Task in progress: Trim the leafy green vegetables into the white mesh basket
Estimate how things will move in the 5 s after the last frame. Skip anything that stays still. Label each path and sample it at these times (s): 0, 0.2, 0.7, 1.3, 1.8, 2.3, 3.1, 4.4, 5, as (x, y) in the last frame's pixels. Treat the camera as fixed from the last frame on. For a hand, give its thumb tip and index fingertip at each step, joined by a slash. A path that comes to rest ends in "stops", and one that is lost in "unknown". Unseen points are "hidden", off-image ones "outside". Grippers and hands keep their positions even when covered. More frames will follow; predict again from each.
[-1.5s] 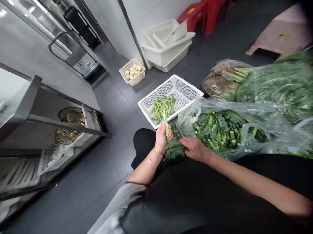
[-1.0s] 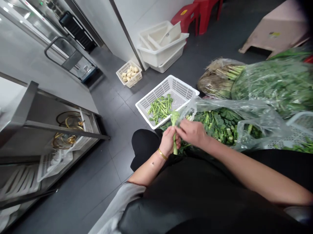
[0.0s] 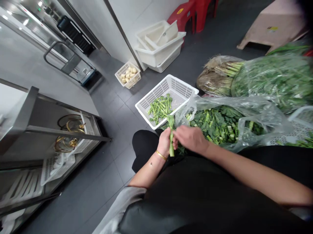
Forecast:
leafy green stalk: hidden hidden hidden hidden hidden (185, 124) (187, 105) (163, 121) (163, 123)
leafy green stalk: hidden hidden hidden hidden hidden (176, 119) (173, 120) (148, 115) (148, 117)
left hand: (170, 126)/(174, 134) (169, 126)/(173, 133) (171, 125)/(173, 133) (169, 103)/(169, 101) (189, 131)/(190, 127) (192, 128)/(193, 126) (171, 129)/(174, 125) (165, 125)/(168, 126) (162, 124)/(167, 127)
right hand: (173, 136)/(177, 140) (174, 144)/(179, 145) (176, 143)/(179, 145) (216, 120)/(221, 117) (220, 123)/(221, 121) (188, 111)/(190, 103) (200, 110)/(197, 110) (167, 126)/(175, 130) (169, 132)/(172, 134)

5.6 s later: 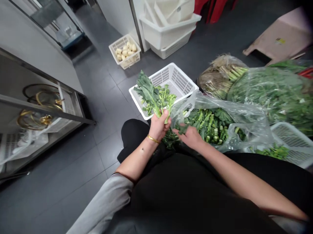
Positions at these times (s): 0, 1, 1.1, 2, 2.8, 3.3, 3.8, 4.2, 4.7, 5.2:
leafy green stalk: (169, 112) (173, 113) (177, 115) (182, 123) hidden hidden hidden hidden hidden hidden
leafy green stalk: (151, 98) (153, 102) (156, 102) (169, 110) (153, 86) (165, 104) (159, 109) (174, 112) (173, 113) (170, 112)
left hand: (169, 112)/(166, 116) (172, 118)/(169, 119) (174, 122)/(171, 121) (173, 122)/(173, 133) (161, 101)/(156, 103) (164, 109)/(172, 118) (158, 109)/(162, 119) (173, 115)/(172, 125) (168, 114)/(170, 122) (168, 117)/(168, 121)
right hand: (171, 141)/(171, 137) (172, 139)/(176, 137) (176, 126)/(177, 128) (186, 125)/(179, 123) (173, 132)/(174, 123) (173, 129)/(174, 134) (170, 133)/(175, 142) (171, 113)/(175, 122) (171, 116)/(177, 124) (174, 120)/(177, 129)

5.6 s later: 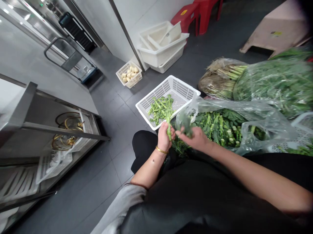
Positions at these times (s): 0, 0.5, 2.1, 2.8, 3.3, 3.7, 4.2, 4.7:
large-leafed green stalk: hidden hidden hidden hidden (239, 130) (206, 107) (230, 100) (234, 153)
left hand: (168, 122)/(172, 128) (166, 121)/(173, 127) (156, 96)/(158, 100) (190, 118)/(190, 119) (212, 134)/(207, 111) (211, 114)/(205, 105) (235, 100)/(231, 100) unknown
right hand: (177, 134)/(181, 139) (178, 146)/(180, 142) (198, 134)/(199, 137) (217, 140)/(222, 141) (223, 123)/(234, 123) (195, 105)/(204, 104) (214, 142)/(213, 134) (231, 154)/(235, 159)

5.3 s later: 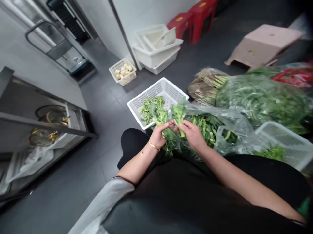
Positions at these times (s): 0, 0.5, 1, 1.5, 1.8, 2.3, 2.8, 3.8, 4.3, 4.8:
large-leafed green stalk: (179, 119) (155, 123) (158, 122) (161, 123) (146, 119) (162, 124) (156, 122) (161, 127) (158, 122) (156, 125)
leafy green stalk: (162, 122) (146, 123) (148, 119) (153, 120) (136, 118) (152, 121) (142, 121) (147, 122) (144, 123) (141, 121)
large dark green leaf: hidden hidden hidden (182, 104) (177, 164) hidden hidden hidden hidden hidden
left hand: (168, 123)/(172, 124) (156, 127)/(156, 126) (159, 129)/(160, 128) (162, 129)/(160, 125) (150, 123)/(147, 123) (161, 131)/(158, 126) (156, 128)/(152, 124) (158, 131)/(158, 129) (158, 129)/(151, 126) (155, 127)/(153, 126)
right hand: (179, 124)/(178, 128) (157, 126)/(164, 130) (160, 122)/(165, 124) (159, 121)/(165, 126) (161, 146)/(160, 144) (162, 123)/(165, 129) (165, 128)/(164, 130) (162, 121)/(167, 124) (160, 129)/(166, 134) (159, 134)/(162, 134)

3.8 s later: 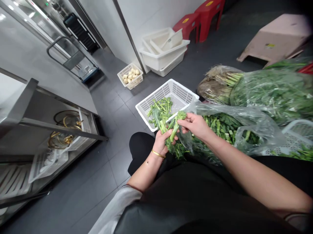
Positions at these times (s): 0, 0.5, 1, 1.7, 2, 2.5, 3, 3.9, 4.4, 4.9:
large-leafed green stalk: (176, 127) (172, 122) (169, 125) hidden hidden hidden hidden hidden hidden hidden
leafy green stalk: (161, 122) (157, 123) (154, 122) (149, 102) (174, 119) (184, 125) (177, 128) (170, 128) hidden hidden
thin leafy green stalk: hidden hidden hidden hidden hidden (173, 138) (169, 135) (163, 129) (165, 113) (178, 123)
left hand: (173, 131)/(172, 129) (173, 129)/(164, 126) (169, 127)/(167, 126) (160, 108)/(155, 108) (177, 130)/(175, 129) (179, 128)/(182, 130) (181, 133)/(178, 130) (172, 125)/(170, 129) (162, 99)/(167, 100) (178, 126)/(177, 129)
right hand: (177, 121)/(181, 124) (175, 129)/(181, 134) (175, 134)/(176, 135) (176, 144)/(179, 142) (178, 126)/(176, 125) (188, 122)/(188, 125) (176, 124)/(185, 135) (172, 143)/(175, 146) (175, 139)/(174, 138) (179, 126)/(184, 131)

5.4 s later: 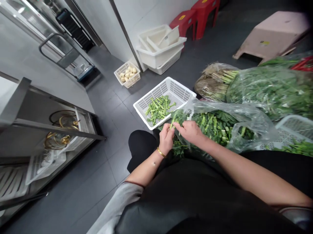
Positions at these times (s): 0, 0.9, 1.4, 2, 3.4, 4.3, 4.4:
thin leafy green stalk: (174, 122) (181, 123) (163, 125) hidden hidden hidden hidden
leafy green stalk: hidden hidden hidden hidden (185, 147) (187, 142) (174, 134)
left hand: (176, 128)/(173, 131) (174, 123)/(178, 129) (163, 120)/(167, 126) (160, 96)/(158, 96) (192, 118)/(200, 117) (199, 134)/(199, 127) (181, 125)/(181, 122)
right hand: (175, 124)/(181, 132) (177, 126)/(182, 130) (179, 147)/(176, 141) (206, 128)/(209, 130) (192, 143)/(184, 144) (197, 119)/(200, 114) (198, 113)/(202, 113)

